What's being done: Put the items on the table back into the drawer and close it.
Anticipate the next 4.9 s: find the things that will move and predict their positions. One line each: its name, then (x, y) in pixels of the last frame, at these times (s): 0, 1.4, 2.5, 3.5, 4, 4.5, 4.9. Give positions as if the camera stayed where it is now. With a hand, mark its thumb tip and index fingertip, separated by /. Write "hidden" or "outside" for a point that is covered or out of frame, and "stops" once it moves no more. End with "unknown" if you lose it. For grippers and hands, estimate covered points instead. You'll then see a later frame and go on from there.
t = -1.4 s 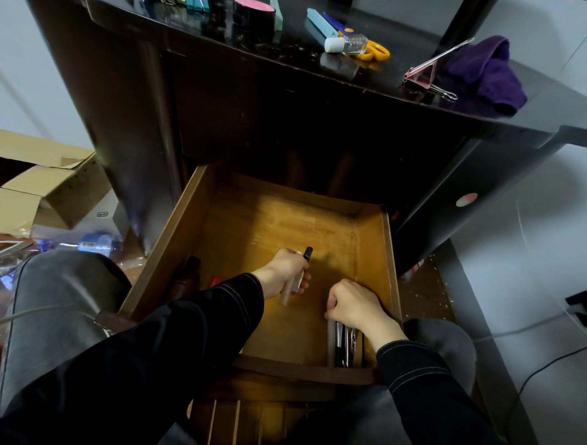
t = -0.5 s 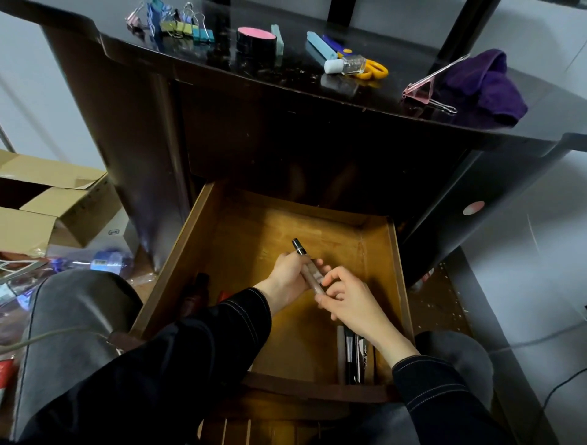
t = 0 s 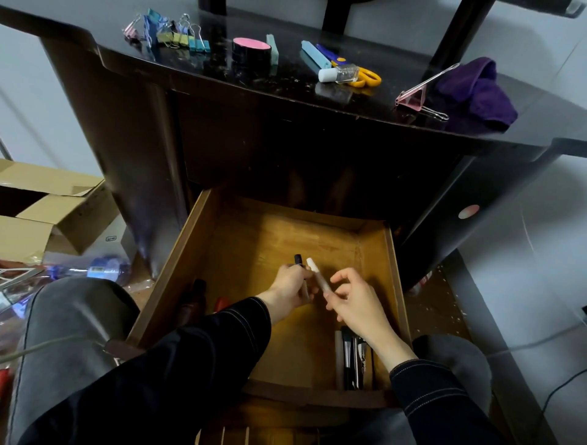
slim beige cosmetic stick: (319, 277) (331, 360) (332, 360) (332, 360) hidden hidden hidden
small cosmetic tube with black cap: (301, 273) (301, 293) (322, 359) (322, 363) hidden hidden hidden
round black jar with pink lid: (251, 52) (251, 52) (251, 52) (251, 52) (251, 52) (259, 50) (266, 46)
left hand: (309, 277)/(311, 276) (307, 279)/(306, 284) (328, 348)/(322, 325) (322, 353)/(319, 330) (318, 169)/(319, 169) (276, 51)/(261, 20) (291, 63)/(274, 23)
right hand: (323, 290)/(331, 278) (323, 331)/(328, 321) (343, 326)/(343, 327) (335, 322)/(335, 322) (384, 129)/(376, 113) (344, 94)/(338, 97) (354, 87)/(343, 37)

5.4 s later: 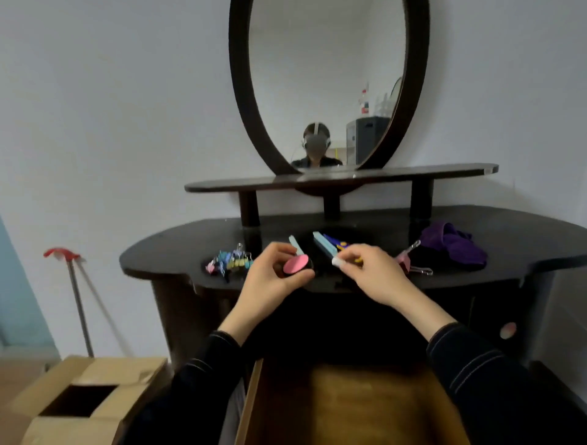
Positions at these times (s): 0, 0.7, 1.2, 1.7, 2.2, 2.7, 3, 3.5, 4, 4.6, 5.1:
round black jar with pink lid: (295, 266) (264, 416) (266, 422) (268, 423) (268, 425) (268, 425) outside outside outside outside outside
small clear bottle with white cap: (341, 261) outside outside outside outside outside outside outside outside outside hidden
left hand: (313, 274)/(299, 255) (283, 425)/(269, 403) (283, 430)/(270, 409) (284, 432)/(271, 412) (284, 434)/(271, 412) (286, 436)/(272, 412) outside/(303, 416) outside outside outside outside
right hand: (334, 260)/(333, 260) outside outside outside outside outside (316, 426)/(313, 429) outside outside outside outside

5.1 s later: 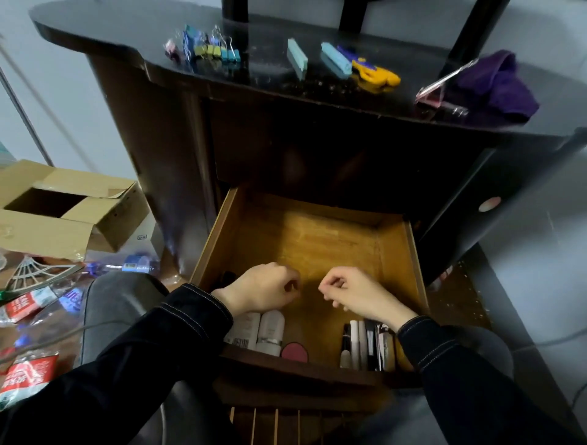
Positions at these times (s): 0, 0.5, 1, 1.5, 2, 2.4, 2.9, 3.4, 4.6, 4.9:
large pink binder clip: (431, 96) (431, 96) (419, 98) (411, 92) (412, 93) (413, 92) (416, 91) (414, 89) (326, 345) (325, 364)
yellow and blue scissors: (370, 71) (370, 71) (370, 71) (370, 71) (376, 78) (355, 79) (330, 79) (320, 72) (283, 285) (286, 289)
pale green sealing clip: (297, 53) (297, 53) (297, 53) (310, 44) hidden hidden hidden (336, 55) (300, 270) (303, 274)
light blue sealing clip: (336, 58) (336, 58) (336, 58) (336, 58) (342, 55) (347, 53) (343, 55) (342, 37) (304, 260) (306, 263)
left hand: (301, 291)/(297, 287) (339, 92)/(346, 85) (338, 79)/(329, 77) (346, 47)/(319, 59) (380, 64)/(361, 64) (365, 62)/(342, 53) (348, 68)/(330, 47) (335, 62)/(329, 58) (308, 274)/(300, 279) (312, 277)/(302, 285)
right hand: (320, 286)/(319, 291) (436, 88)/(435, 91) (436, 73)/(433, 78) (421, 64)/(419, 70) (427, 68)/(422, 72) (430, 70)/(425, 73) (431, 69)/(428, 69) (428, 58)/(423, 67) (324, 330)/(318, 337) (325, 347)/(318, 351)

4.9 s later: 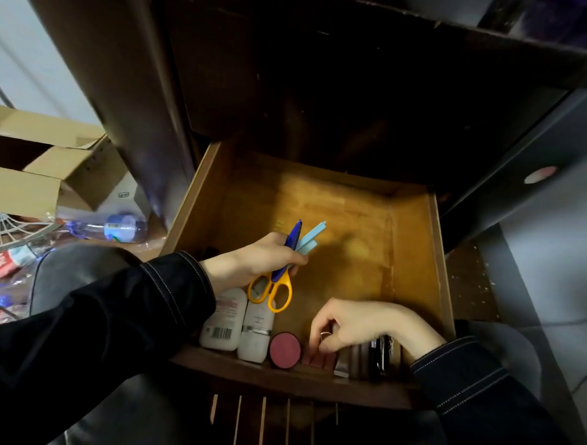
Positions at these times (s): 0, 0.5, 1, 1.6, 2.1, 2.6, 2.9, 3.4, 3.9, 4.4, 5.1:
yellow and blue scissors: (278, 273) (279, 279) (304, 265) (338, 311) (327, 313) (323, 297) (319, 311) (313, 319) (315, 320) (311, 316) (308, 315)
pale green sealing clip: (299, 253) (294, 265) (301, 252) (272, 262) (275, 264) (274, 261) (274, 262) (274, 262) (286, 269) (285, 266) (319, 279)
light blue sealing clip: (304, 240) (302, 246) (298, 220) (282, 235) (286, 237) (283, 233) (283, 234) (284, 234) (294, 245) (290, 242) (313, 251)
left hand: (309, 259)/(296, 269) (307, 262)/(299, 269) (309, 228)/(310, 233) (293, 247)/(290, 249) (296, 250)/(295, 252) (296, 245)/(292, 249) (295, 245)/(293, 249) (294, 246)/(292, 250) (300, 257)/(301, 260) (298, 255)/(297, 255) (324, 266)/(327, 264)
right hand: (321, 342)/(312, 343) (322, 347)/(313, 344) (309, 280)/(312, 284) (358, 294)/(348, 305) (347, 296)/(338, 300) (345, 301)/(335, 297) (335, 315)/(337, 315) (328, 316)/(334, 319) (327, 307)/(329, 310) (326, 315)/(326, 315) (329, 246)/(325, 247)

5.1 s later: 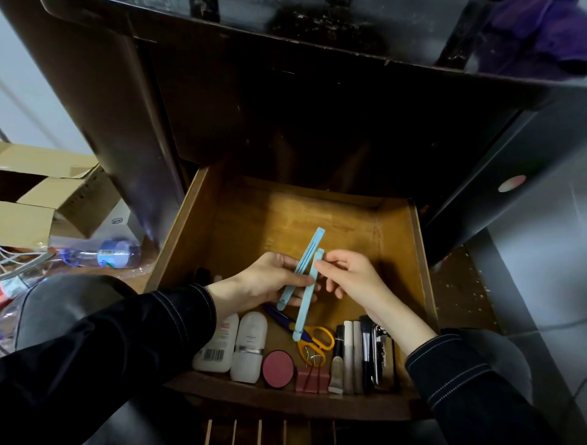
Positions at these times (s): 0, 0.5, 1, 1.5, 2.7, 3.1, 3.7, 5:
pale green sealing clip: (308, 295) (324, 278) (338, 291) (339, 298) (335, 302) (335, 308) (334, 308) (340, 310)
light blue sealing clip: (302, 267) (279, 257) (281, 257) (281, 259) (280, 259) (281, 259) (281, 261) (324, 276)
left hand: (313, 282)/(316, 279) (291, 263)/(290, 263) (291, 264)/(291, 264) (291, 266)/(291, 265) (291, 265)/(291, 266) (291, 266)/(290, 265) (293, 267)/(292, 268) (302, 272)/(304, 279)
right hand: (317, 262)/(314, 262) (320, 269)/(310, 265) (334, 291)/(330, 282) (347, 274)/(335, 274) (332, 296)/(337, 297) (332, 305)/(339, 303) (330, 305)/(339, 306) (331, 282)/(327, 264)

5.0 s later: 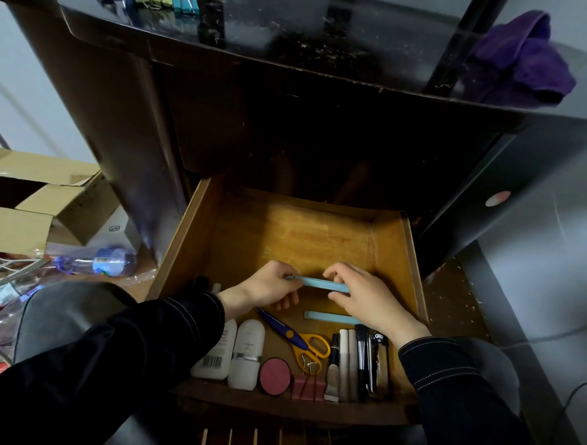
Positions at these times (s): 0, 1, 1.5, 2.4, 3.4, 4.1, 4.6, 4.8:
light blue sealing clip: (321, 284) (330, 309) (331, 311) (353, 352) hidden hidden hidden hidden
bunch of small colorful binder clips: (163, 5) (163, 5) (163, 5) (163, 5) hidden (323, 40) (277, 14) (270, 6)
left hand: (300, 280)/(302, 288) (302, 306)/(308, 294) (306, 312)/(311, 299) (240, 145)/(256, 143) (286, 30)/(287, 20) (326, 22)/(315, 22) outside outside
right hand: (328, 291)/(323, 273) (345, 306)/(342, 302) (343, 318)/(341, 307) (362, 133)/(352, 108) outside (388, 4)/outside (353, 14)/(335, 3) (294, 4)/outside

